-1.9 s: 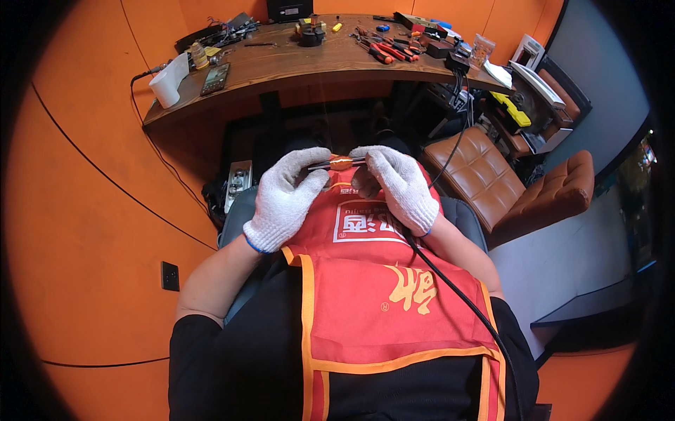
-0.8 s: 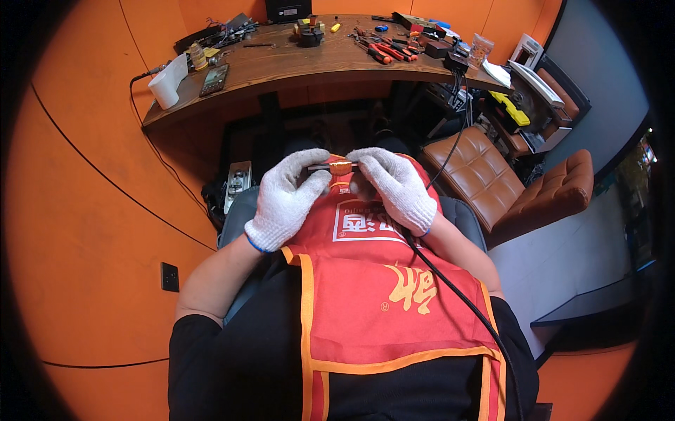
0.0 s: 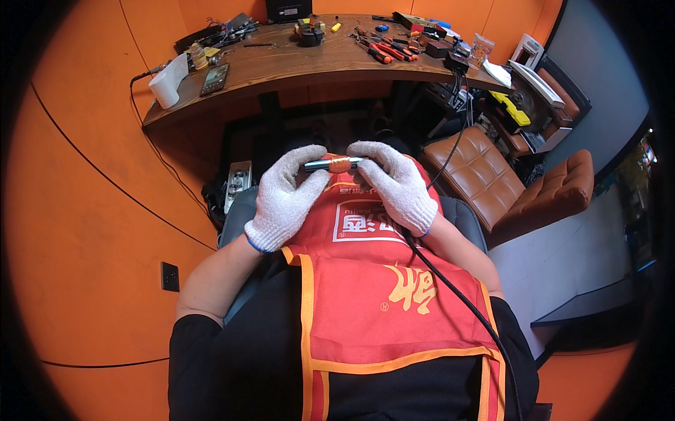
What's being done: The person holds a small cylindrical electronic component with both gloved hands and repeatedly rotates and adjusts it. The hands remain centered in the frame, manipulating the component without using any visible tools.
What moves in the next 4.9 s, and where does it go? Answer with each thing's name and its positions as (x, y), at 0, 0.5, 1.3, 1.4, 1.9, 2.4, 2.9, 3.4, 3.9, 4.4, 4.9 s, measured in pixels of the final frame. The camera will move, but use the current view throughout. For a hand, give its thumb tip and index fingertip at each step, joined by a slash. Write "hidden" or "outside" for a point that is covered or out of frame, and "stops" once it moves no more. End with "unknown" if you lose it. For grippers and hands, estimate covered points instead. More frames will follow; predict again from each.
black rod with copper wire coil: (339, 164) (339, 162) (339, 166) (339, 164) (338, 166) (338, 162) (335, 164) (326, 167) (319, 167) (298, 162) (313, 163)
left hand: (320, 176)/(319, 152) (321, 177)/(322, 155) (319, 180)/(324, 160) (320, 179)/(323, 158) (313, 164)/(324, 159) (313, 168)/(322, 153) (318, 172)/(319, 154) (304, 154)/(321, 153) (314, 181)/(310, 154) (293, 170)/(292, 150) (301, 172)/(303, 152)
right hand: (363, 163)/(351, 150) (361, 167)/(354, 149) (364, 160)/(352, 153) (363, 160)/(351, 151) (359, 166)/(350, 153) (359, 168)/(355, 145) (363, 161)/(351, 152) (350, 164)/(337, 150) (337, 153)/(323, 159) (318, 158)/(309, 146) (333, 153)/(321, 148)

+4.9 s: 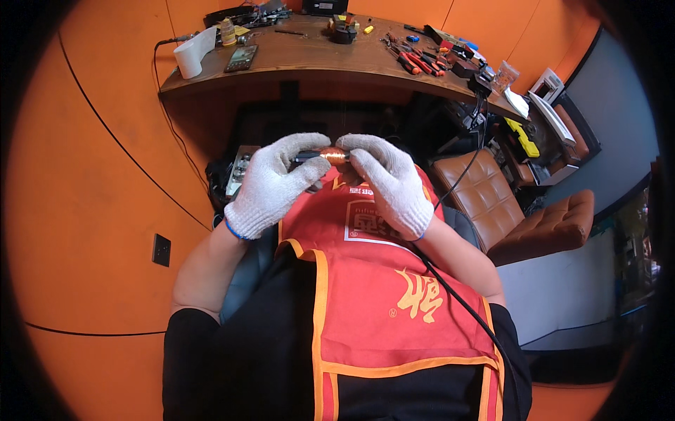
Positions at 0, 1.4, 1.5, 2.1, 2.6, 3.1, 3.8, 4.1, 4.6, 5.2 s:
black rod with copper wire coil: (332, 157) (369, 162) (369, 164) (369, 164) (362, 164) (355, 162) stops
left hand: (319, 163)/(323, 144) (346, 163)/(358, 160) (348, 161)/(359, 156) (346, 168)/(356, 154) (340, 157)/(356, 159) (333, 157)/(348, 156) (337, 167)/(347, 158) (335, 166)/(343, 155) (337, 161)/(344, 150) (336, 169)/(343, 158)
right hand: (356, 150)/(342, 144) (384, 151)/(378, 151) (381, 158)/(374, 159) (385, 154)/(373, 157) (377, 158)/(369, 154) (373, 161)/(364, 154) stops

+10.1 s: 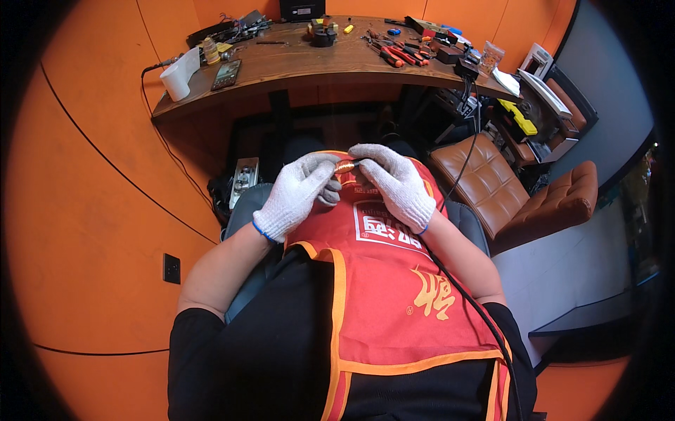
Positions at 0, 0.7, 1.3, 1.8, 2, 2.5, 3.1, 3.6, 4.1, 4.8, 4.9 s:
black rod with copper wire coil: (344, 166) (345, 170) (349, 167) (344, 163) (347, 166) (345, 164) (344, 167) (348, 174) (342, 167) (335, 179) (334, 180)
left hand: (328, 167)/(338, 162) (330, 165)/(337, 159) (328, 167)/(337, 160) (324, 164)/(334, 159) (324, 162)/(335, 155) (329, 167)/(335, 156) (332, 176)/(332, 156) (334, 187)/(341, 168) (330, 181)/(332, 160) (330, 192)/(337, 165) (331, 192)/(337, 168)
right hand: (366, 158)/(354, 152) (364, 163)/(352, 160) (368, 159)/(357, 154) (365, 160)/(355, 154) (367, 161)/(357, 154) (368, 157)/(358, 153) (357, 176)/(356, 158) (358, 184)/(359, 165) (375, 161)/(363, 147) (359, 177)/(354, 161) (366, 170)/(354, 165)

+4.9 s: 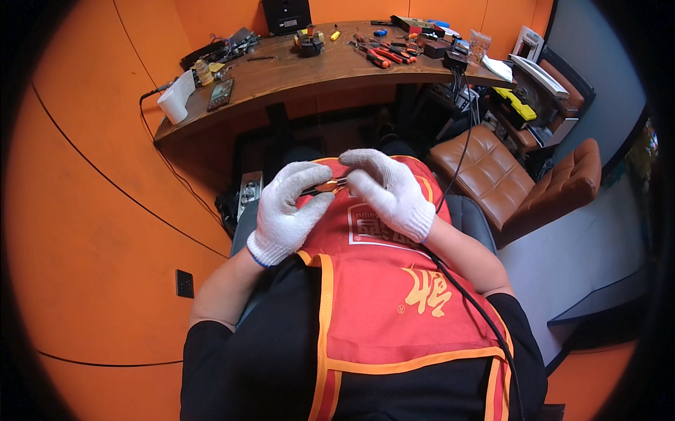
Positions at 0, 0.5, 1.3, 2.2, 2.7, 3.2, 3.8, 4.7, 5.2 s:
black rod with copper wire coil: (326, 186) (325, 188) (328, 176) (337, 173) (349, 180) (346, 188) (338, 178) stops
left hand: (324, 199)/(327, 174) (329, 198)/(331, 175) (305, 168)/(317, 164) (320, 179)/(327, 166) (333, 184)/(339, 168) (334, 181)/(341, 176) (327, 183)/(332, 166) stops
right hand: (354, 173)/(344, 170) (347, 182)/(338, 179) (352, 182)/(346, 170) (360, 168)/(351, 157) (362, 163)/(356, 164) (357, 173)/(352, 176) (358, 169)/(350, 165) stops

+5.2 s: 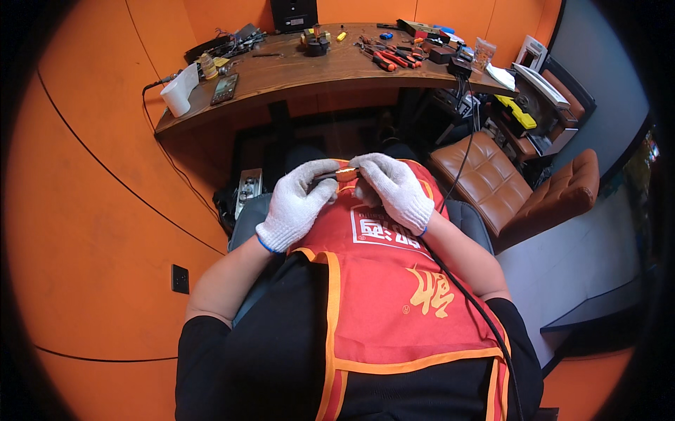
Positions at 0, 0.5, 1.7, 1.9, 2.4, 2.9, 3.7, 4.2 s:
left hand: (329, 180)/(335, 167) (326, 176)/(332, 167) (339, 190)/(340, 172) (337, 188)/(338, 168) (324, 177)/(331, 164) (322, 175)/(326, 158) (331, 184)/(329, 166) (315, 169)/(329, 167)

